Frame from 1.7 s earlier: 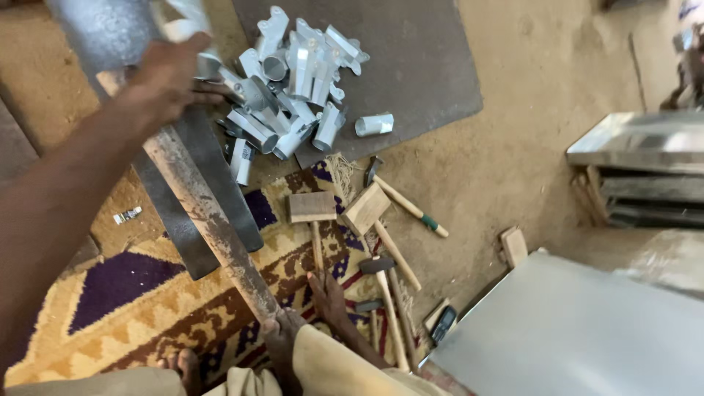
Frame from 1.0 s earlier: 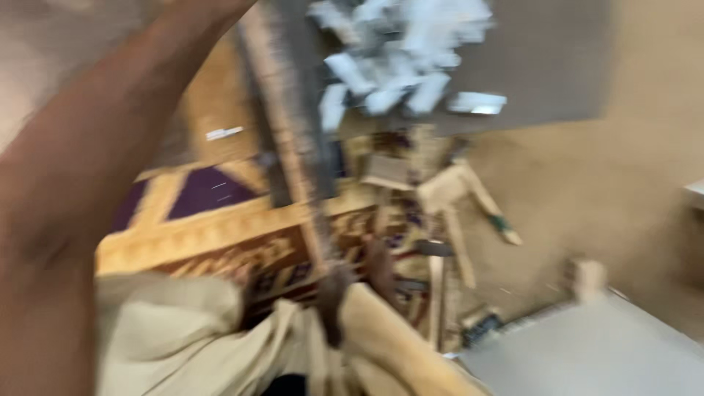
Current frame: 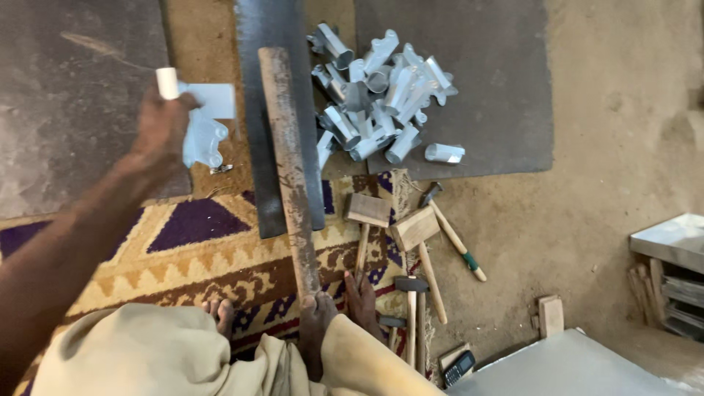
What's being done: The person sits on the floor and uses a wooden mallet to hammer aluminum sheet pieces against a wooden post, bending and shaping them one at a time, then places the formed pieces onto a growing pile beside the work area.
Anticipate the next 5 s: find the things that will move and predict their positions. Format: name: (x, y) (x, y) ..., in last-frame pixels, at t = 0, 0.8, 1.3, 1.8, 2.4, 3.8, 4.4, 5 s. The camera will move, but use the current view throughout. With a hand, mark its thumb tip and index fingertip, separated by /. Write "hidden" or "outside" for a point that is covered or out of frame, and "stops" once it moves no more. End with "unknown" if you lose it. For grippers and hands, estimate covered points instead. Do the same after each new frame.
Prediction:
wooden mallet: (366, 219) (371, 173) (329, 113) (384, 108) (405, 127) (366, 124) (409, 135) (345, 163)
shaped aluminum sheet piece: (201, 119) (277, 133) (279, 131) (291, 135) (289, 140) (283, 143) (280, 137) (276, 140)
left hand: (194, 98)/(188, 80) (241, 65)/(268, 85) (231, 45)/(231, 74) (242, 57)/(245, 85) (250, 67)/(258, 95) (235, 63)/(271, 81) (238, 59)/(286, 83) (236, 66)/(260, 81)
right hand: (346, 271)/(346, 280) (363, 235)/(357, 247) (347, 187)/(342, 207) (382, 195)/(363, 211) (379, 200)/(355, 206) (359, 202)/(347, 210) (350, 206)/(341, 223) (340, 234)/(339, 244)

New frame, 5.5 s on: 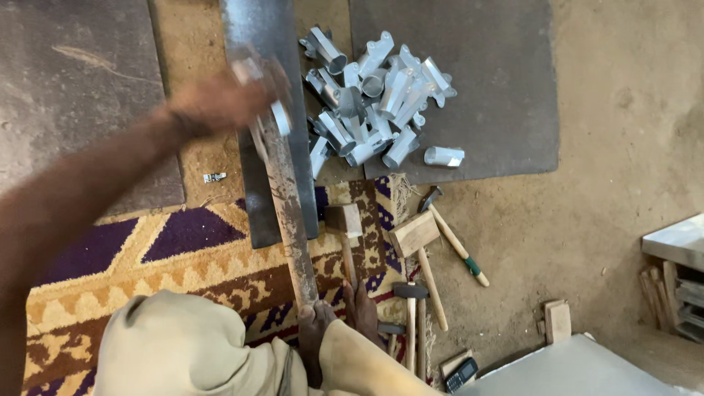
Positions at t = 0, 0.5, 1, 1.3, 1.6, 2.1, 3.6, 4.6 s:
wooden mallet: (344, 229) (351, 211) (354, 180) (551, 261) (410, 163) (381, 178) (367, 139) (330, 149)
shaped aluminum sheet piece: (267, 108) (247, 132) (277, 139) (280, 141) (276, 141) (276, 141) (277, 110) (271, 117)
left hand: (248, 97)/(274, 79) (224, 94)/(234, 108) (253, 97)/(255, 120) (248, 99)/(253, 125) (246, 99)/(253, 123) (245, 101)/(261, 107) (246, 78)/(257, 90) (243, 81)/(253, 101)
right hand: (343, 286)/(347, 284) (348, 268)/(348, 277) (353, 253)/(346, 269) (389, 268)/(375, 266) (371, 253)/(359, 266) (348, 250)/(345, 263) (357, 224)/(345, 241) (341, 226)/(340, 239)

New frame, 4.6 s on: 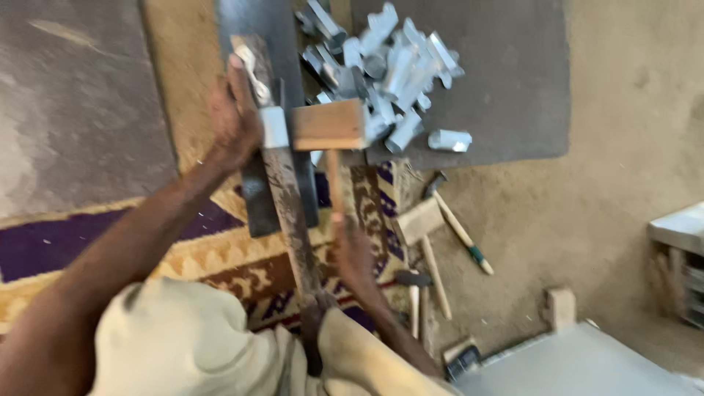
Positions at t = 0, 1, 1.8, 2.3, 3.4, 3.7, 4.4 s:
wooden mallet: (330, 136) (403, 120) (395, 113) (487, 97) (365, 243) stops
shaped aluminum sheet piece: (267, 103) (268, 79) (264, 83) (263, 82) outside (353, 29) hidden
left hand: (236, 65)/(248, 86) (242, 47)/(233, 40) (244, 66)/(280, 96) (239, 66)/(254, 66) outside (373, 33)/(359, 45) (317, 51)/(319, 35)
right hand: (342, 218)/(340, 231) (368, 209)/(352, 225) (374, 223)/(361, 236) (411, 211)/(386, 232) (304, 297)/(307, 294) (306, 303)/(311, 300) (304, 304)/(310, 302)

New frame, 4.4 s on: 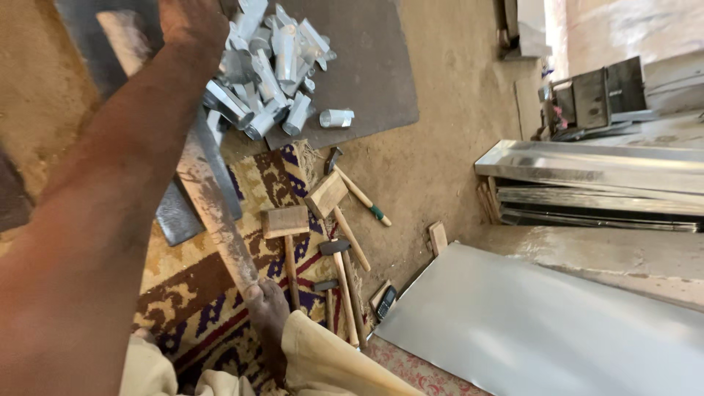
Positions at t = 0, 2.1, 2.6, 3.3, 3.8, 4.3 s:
long round post: (189, 165) (200, 155) (195, 150) (197, 154) (206, 182) (209, 180)
right hand: (250, 297)/(253, 295) (175, 148)/(217, 119) (174, 143)/(213, 115) (170, 144)/(211, 116) (177, 157)/(209, 126) (279, 241)/(279, 216)

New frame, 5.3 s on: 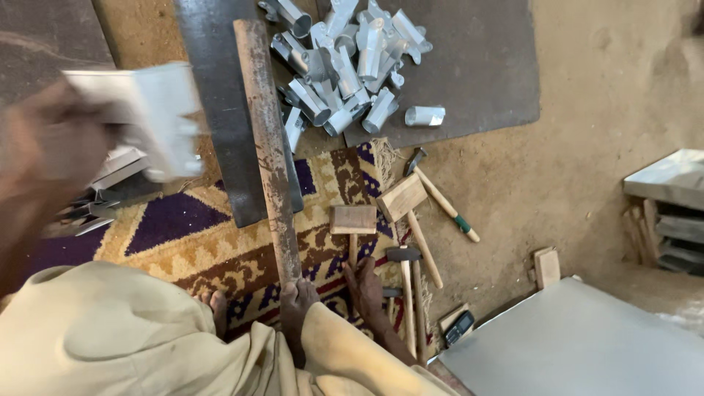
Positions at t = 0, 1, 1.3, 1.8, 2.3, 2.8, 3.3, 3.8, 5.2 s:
wooden mallet: (353, 228) (454, 74) (330, 94) (511, 80) (310, 98) (366, 93) (416, 93) (432, 96) (329, 206)
shaped aluminum sheet piece: (148, 116) (259, 116) (259, 115) (272, 117) (265, 118) (263, 116) (267, 117) (268, 122) (257, 74)
left hand: (108, 111)/(117, 112) (219, 41)/(229, 78) (224, 39)/(220, 57) (228, 40)/(210, 65) (228, 42)/(229, 67) (213, 40)/(226, 52) (218, 46)/(224, 73) (225, 29)/(240, 58) (250, 71)/(293, 78)
right hand: (345, 267)/(359, 267) (399, 194)/(374, 204) (334, 179)/(321, 192) (408, 184)/(378, 191) (341, 175)/(330, 187) (356, 178)/(342, 199) (349, 178)/(334, 197) (356, 183)/(345, 182) (334, 260)/(338, 263)

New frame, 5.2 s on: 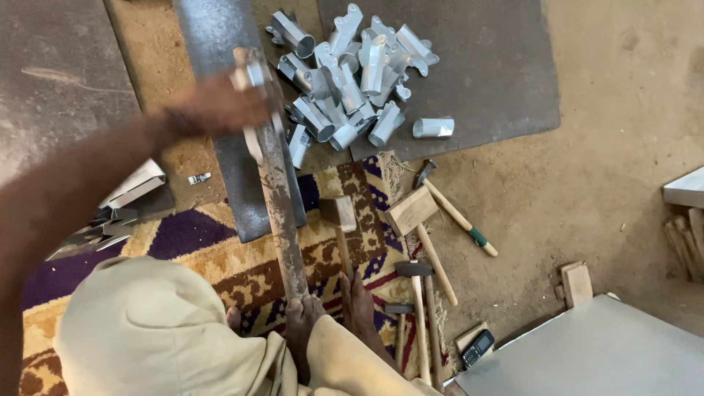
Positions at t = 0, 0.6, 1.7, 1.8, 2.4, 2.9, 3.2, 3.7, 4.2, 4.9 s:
wooden mallet: (339, 222) (337, 203) (360, 135) (427, 141) (341, 156) (344, 139) (316, 144) (346, 139) (382, 145) (350, 140)
shaped aluminum sheet piece: (255, 101) (259, 109) (265, 116) (265, 114) (263, 114) (267, 92) (266, 92) (263, 100) (263, 106) (261, 95)
left hand: (249, 99)/(289, 102) (240, 80)/(253, 98) (235, 76)/(244, 97) (236, 77)/(249, 88) (242, 93)/(238, 66) (244, 61)/(238, 69) (240, 62)/(248, 86) (249, 81)/(242, 63) (237, 73)/(248, 96) (235, 59)/(235, 89)
right hand: (342, 277)/(347, 280) (339, 262)/(337, 275) (347, 232)/(335, 243) (360, 237)/(343, 247) (342, 227)/(332, 248) (346, 216)/(335, 232) (339, 216)/(333, 229) (344, 219)/(332, 236) (342, 228)/(332, 242) (351, 220)/(338, 237)

